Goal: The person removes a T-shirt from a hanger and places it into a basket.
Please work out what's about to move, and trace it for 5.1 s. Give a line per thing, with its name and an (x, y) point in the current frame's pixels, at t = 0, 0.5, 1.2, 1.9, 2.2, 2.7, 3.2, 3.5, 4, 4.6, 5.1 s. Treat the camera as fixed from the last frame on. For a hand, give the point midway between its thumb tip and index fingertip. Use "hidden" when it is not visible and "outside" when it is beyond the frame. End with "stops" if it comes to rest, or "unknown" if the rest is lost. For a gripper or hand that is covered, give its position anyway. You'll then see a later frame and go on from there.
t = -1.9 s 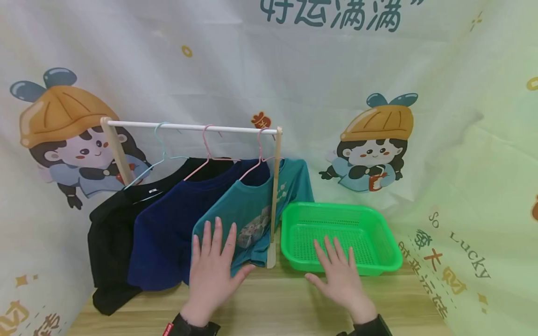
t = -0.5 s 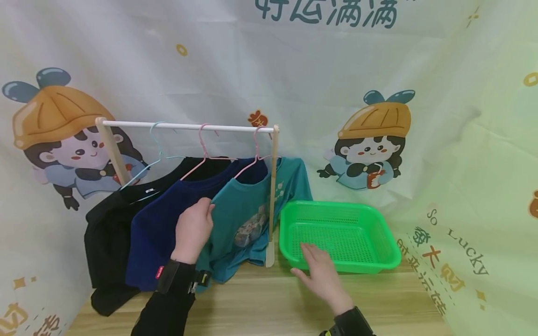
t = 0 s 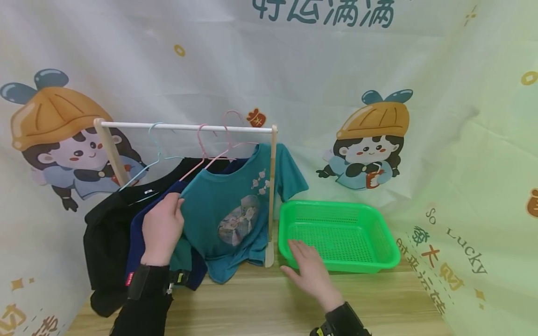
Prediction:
teal T-shirt: (233, 210) (204, 222) (197, 248) (240, 259) (261, 262) (267, 276) (265, 275) (264, 273) (257, 269) (262, 282) (264, 281)
pink wire hanger: (230, 151) (191, 170) (186, 207) (238, 216) (258, 221) (279, 244) (293, 250) (299, 251) (312, 247) (295, 253) (291, 255)
left hand: (182, 197) (140, 218) (132, 250) (178, 241) (197, 237) (216, 251) (228, 253) (217, 243) (194, 242) (217, 240) (224, 255)
right hand: (278, 247) (276, 244) (274, 224) (308, 232) (325, 243) (322, 255) (281, 241) (287, 240) (306, 235) (290, 241) (285, 243)

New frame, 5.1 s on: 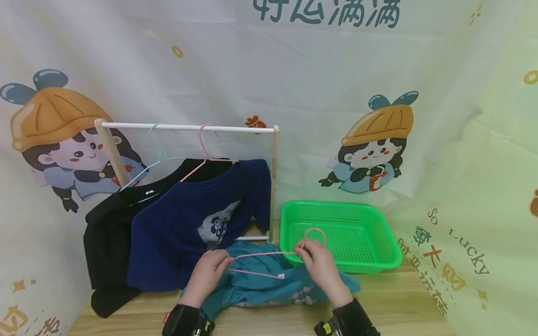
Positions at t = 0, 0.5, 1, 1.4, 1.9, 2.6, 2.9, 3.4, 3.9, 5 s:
pink wire hanger: (294, 257) (274, 258) (245, 251) (220, 241) (199, 223) (224, 176) (233, 166) (242, 169) (247, 172) (249, 177)
left hand: (227, 256) (205, 255) (177, 259) (153, 261) (134, 257) (163, 210) (172, 198) (187, 193) (188, 197) (196, 224)
right hand: (288, 244) (313, 256) (328, 259) (330, 268) (328, 271) (293, 268) (282, 271) (268, 273) stops

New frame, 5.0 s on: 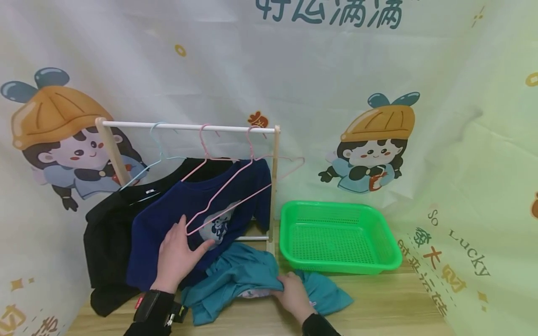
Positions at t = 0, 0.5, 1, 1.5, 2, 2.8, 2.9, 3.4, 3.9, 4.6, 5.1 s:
teal T-shirt: (259, 280) (252, 266) (282, 241) (327, 199) (322, 238) stops
navy blue T-shirt: (193, 219) (193, 219) (193, 219) (193, 219) (193, 219) (193, 219) (193, 219) (194, 224) (197, 221) (186, 242) (194, 259)
pink wire hanger: (206, 162) (206, 162) (206, 162) (206, 162) (206, 162) (206, 162) (206, 162) (207, 162) (202, 160) (183, 190) (206, 223)
left hand: (197, 224) (201, 241) (200, 250) (185, 245) (173, 236) (166, 208) (166, 207) (162, 202) (159, 200) (136, 231) (153, 253)
right hand: (266, 276) (266, 250) (294, 213) (336, 179) (329, 207) (318, 224) (316, 227) (306, 241) (293, 250) (286, 252) (282, 246)

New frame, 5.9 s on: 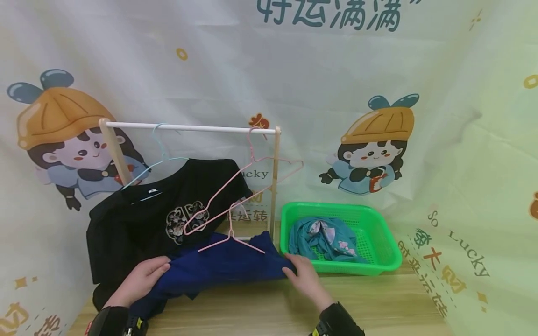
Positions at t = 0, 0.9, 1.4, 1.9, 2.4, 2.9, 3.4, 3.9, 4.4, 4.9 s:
navy blue T-shirt: (219, 268) (245, 273) (256, 274) (260, 278) (251, 277) (250, 279) (253, 287) (253, 287) (252, 289) (249, 289)
pink wire hanger: (231, 240) (272, 236) (288, 234) (301, 248) (308, 248) (301, 248) (289, 259) (282, 261) (259, 260) (241, 256)
left hand: (172, 260) (211, 244) (223, 244) (232, 248) (206, 244) (208, 245) (227, 251) (220, 261) (199, 263) (183, 264)
right hand: (276, 254) (314, 254) (318, 247) (291, 237) (301, 239) (295, 239) (282, 248) (282, 249) (305, 255) (316, 265)

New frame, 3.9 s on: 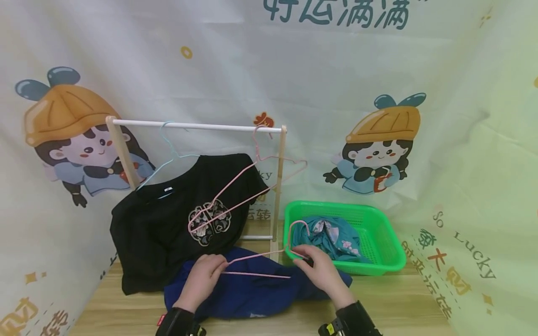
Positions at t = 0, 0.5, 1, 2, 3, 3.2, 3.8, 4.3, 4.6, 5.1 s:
pink wire hanger: (285, 259) (262, 259) (244, 254) (181, 201) (205, 175) (210, 171) (229, 176) stops
left hand: (224, 259) (203, 261) (187, 261) (147, 241) (154, 214) (162, 205) (178, 202) (172, 208) (174, 222) (192, 244)
right hand: (286, 248) (309, 255) (319, 264) (315, 279) (289, 270) (279, 271) (265, 275) (262, 284) (264, 285) (267, 287)

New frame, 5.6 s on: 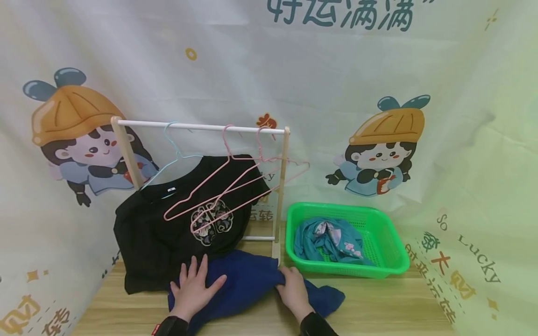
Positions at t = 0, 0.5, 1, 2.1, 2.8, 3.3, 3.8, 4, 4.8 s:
navy blue T-shirt: (250, 287) (255, 272) (301, 227) (320, 234) stops
light blue wire hanger: (180, 161) (180, 161) (180, 161) (180, 161) (180, 161) (180, 161) (180, 161) (180, 161) (169, 154)
left hand: (213, 258) (220, 262) (211, 262) (181, 250) (160, 211) (153, 200) (150, 196) (148, 195) (134, 196)
right hand: (271, 269) (279, 238) (328, 198) (323, 219) (308, 242) (300, 239) (291, 249) (286, 254) (270, 264)

